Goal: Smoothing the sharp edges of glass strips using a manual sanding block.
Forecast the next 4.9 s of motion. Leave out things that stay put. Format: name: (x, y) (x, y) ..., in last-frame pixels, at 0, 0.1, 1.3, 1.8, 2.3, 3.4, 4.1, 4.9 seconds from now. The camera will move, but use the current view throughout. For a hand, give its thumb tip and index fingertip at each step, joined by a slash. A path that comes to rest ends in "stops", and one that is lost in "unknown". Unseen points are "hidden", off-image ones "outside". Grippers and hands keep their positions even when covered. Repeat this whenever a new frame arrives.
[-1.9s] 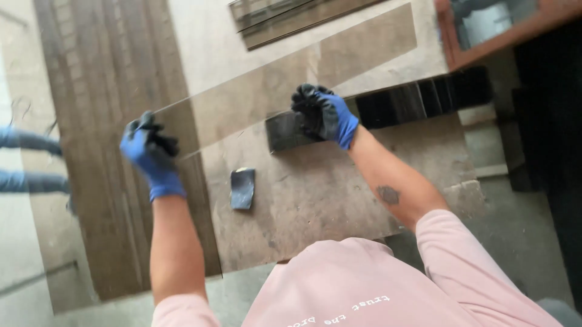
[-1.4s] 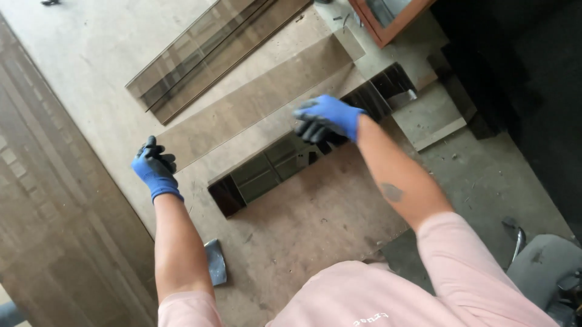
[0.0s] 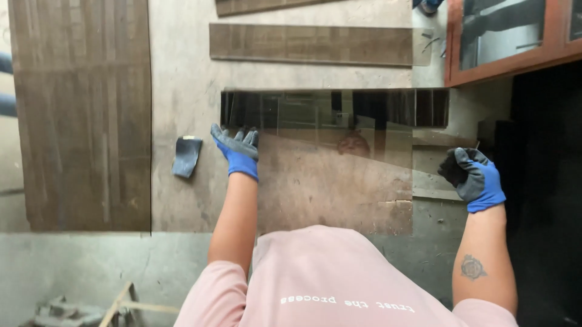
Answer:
long tinted glass strip: (355, 136) (352, 138) (235, 220) (248, 220) (258, 222) (264, 216) (277, 210) (282, 205)
dark sanding block with yellow edges: (186, 156) (186, 156) (178, 163) (208, 189) (264, 199) (215, 206) (361, 183) (424, 177)
left hand: (213, 126)/(223, 125) (209, 130)/(230, 128) (162, 236)/(178, 221) (161, 236)/(187, 226) (161, 239)/(187, 240) (172, 245)/(177, 241) (173, 240)/(180, 234) (167, 231)/(182, 214)
right hand: (458, 152)/(456, 150) (460, 156)/(459, 153) (191, 157)/(175, 157) (211, 189)/(209, 187) (262, 206)/(248, 195) (209, 218)/(199, 206) (353, 194)/(345, 172) (431, 190)/(422, 167)

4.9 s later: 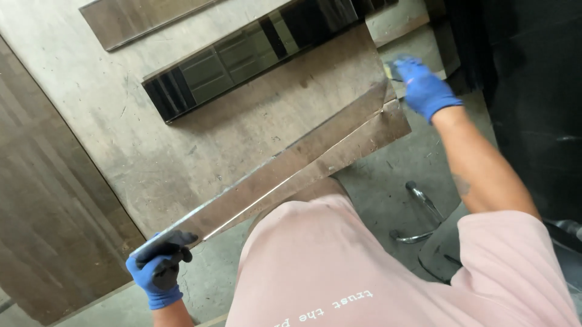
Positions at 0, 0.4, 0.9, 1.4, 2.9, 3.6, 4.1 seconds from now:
long tinted glass strip: (273, 173) (275, 182) (273, 185) (275, 182) (252, 224) (254, 213) (254, 208)
dark sanding block with yellow edges: (400, 70) (426, 61) (400, 88) (413, 77) (122, 288) (130, 257) (217, 217)
left hand: (171, 260)/(176, 235) (183, 264)/(179, 260) (184, 263)/(181, 258) (183, 267)/(184, 258) (180, 251)/(175, 268) (177, 250)/(174, 260) (175, 248)/(168, 260)
right hand: (412, 80)/(393, 61) (438, 76)/(419, 48) (406, 94)/(387, 77) (418, 89)/(405, 74) (135, 296)/(105, 300) (151, 247)/(130, 274) (224, 229)/(195, 222)

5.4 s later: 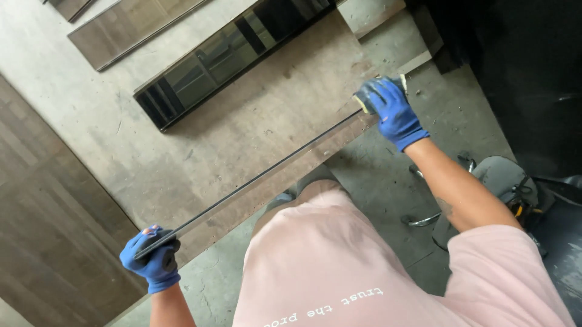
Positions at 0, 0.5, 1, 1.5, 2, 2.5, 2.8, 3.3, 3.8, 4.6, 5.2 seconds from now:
long tinted glass strip: (266, 177) (274, 171) (266, 174) (256, 198) (261, 194) (263, 168) (239, 184) (258, 166) (257, 165) (264, 153) (263, 143)
dark sanding block with yellow edges: (379, 94) (409, 129) (282, 207) (275, 221) (279, 213) (287, 209) (218, 196) (176, 228) (209, 194) (319, 72) outside
left hand: (164, 233)/(161, 233) (175, 252)/(180, 236) (188, 255)/(189, 250) (187, 288)/(126, 277) (197, 269)/(202, 259) (195, 238)/(188, 224) (190, 248)/(189, 245) (192, 223)/(193, 222) (197, 233)/(201, 235) (194, 240)/(192, 221) (185, 233)/(183, 218)
right hand: (385, 107)/(364, 87) (415, 135)/(410, 114) (285, 216)/(266, 180) (272, 210)/(265, 211) (275, 209)/(271, 206) (284, 218)/(274, 180) (221, 213)/(193, 198) (175, 244)/(156, 241) (208, 209)/(186, 205) (328, 86)/(299, 75) (420, 13)/outside

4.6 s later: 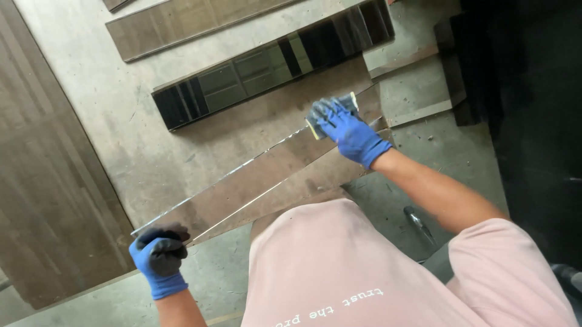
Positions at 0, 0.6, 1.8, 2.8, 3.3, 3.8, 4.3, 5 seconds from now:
long tinted glass strip: (262, 177) (263, 169) (263, 178) (196, 198) (167, 208) (157, 209) (180, 196) (190, 199)
dark sanding block with yellow edges: (332, 115) (428, 66) (392, 119) (225, 179) (147, 238) (91, 266) (50, 274) (204, 194)
left hand: (174, 246)/(178, 227) (168, 240)/(169, 224) (176, 223)/(172, 219) (106, 242)/(111, 254) (103, 245)/(84, 231) (71, 239)/(96, 224) (109, 228)/(110, 238) (101, 242)/(102, 251)
right hand: (338, 129)/(312, 113) (441, 83)/(430, 51) (398, 126)/(370, 118) (229, 194)/(203, 179) (152, 249)/(127, 243) (101, 273)/(67, 271) (61, 293)/(52, 290) (206, 206)/(191, 194)

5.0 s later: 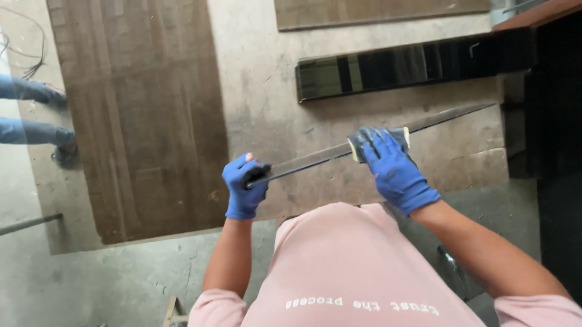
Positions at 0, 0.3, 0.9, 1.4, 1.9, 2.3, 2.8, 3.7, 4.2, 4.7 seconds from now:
long tinted glass strip: (371, 144) (373, 140) (348, 140) (335, 146) (351, 133) (363, 90) outside outside outside outside
dark sanding block with yellow edges: (378, 144) (400, 132) (471, 107) (515, 110) (443, 148) stops
left hand: (269, 167)/(261, 177) (278, 164)/(266, 175) (270, 145)/(264, 159) (249, 163)/(248, 168) (261, 175)/(262, 168) (243, 130)/(240, 124) outside outside (343, 21)/outside outside
right hand: (371, 158)/(360, 143) (391, 139)/(380, 131) (471, 120)/(458, 99) (523, 117)/(522, 98) (455, 92)/(465, 78) (493, 51)/(502, 39) outside outside (464, 13)/outside outside

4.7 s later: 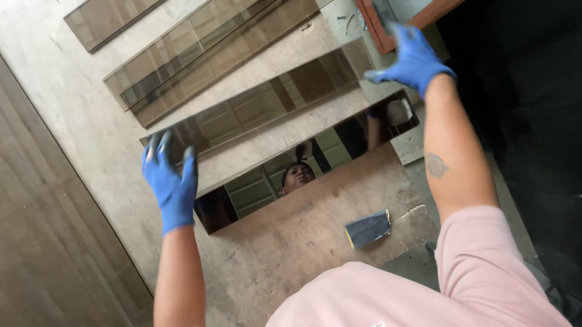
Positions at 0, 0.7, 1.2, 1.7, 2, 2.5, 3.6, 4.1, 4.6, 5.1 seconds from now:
long tinted glass strip: (307, 162) (312, 159) (329, 162) (348, 220) (317, 275) outside (315, 290) outside outside outside
dark sanding block with yellow edges: (368, 229) (368, 229) (368, 229) (368, 229) (368, 229) (368, 233) (409, 267) (291, 325) outside outside
left hand: (189, 149)/(170, 132) (204, 219)/(186, 224) (228, 240)/(224, 225) (196, 309)/(234, 268) outside outside outside outside outside outside
right hand: (364, 78)/(388, 22) (406, 102)/(410, 102) (442, 84)/(441, 102) (480, 121)/(463, 144) (441, 164)/(436, 175) (374, 244)/(392, 230) (406, 272)/(397, 251) outside outside outside

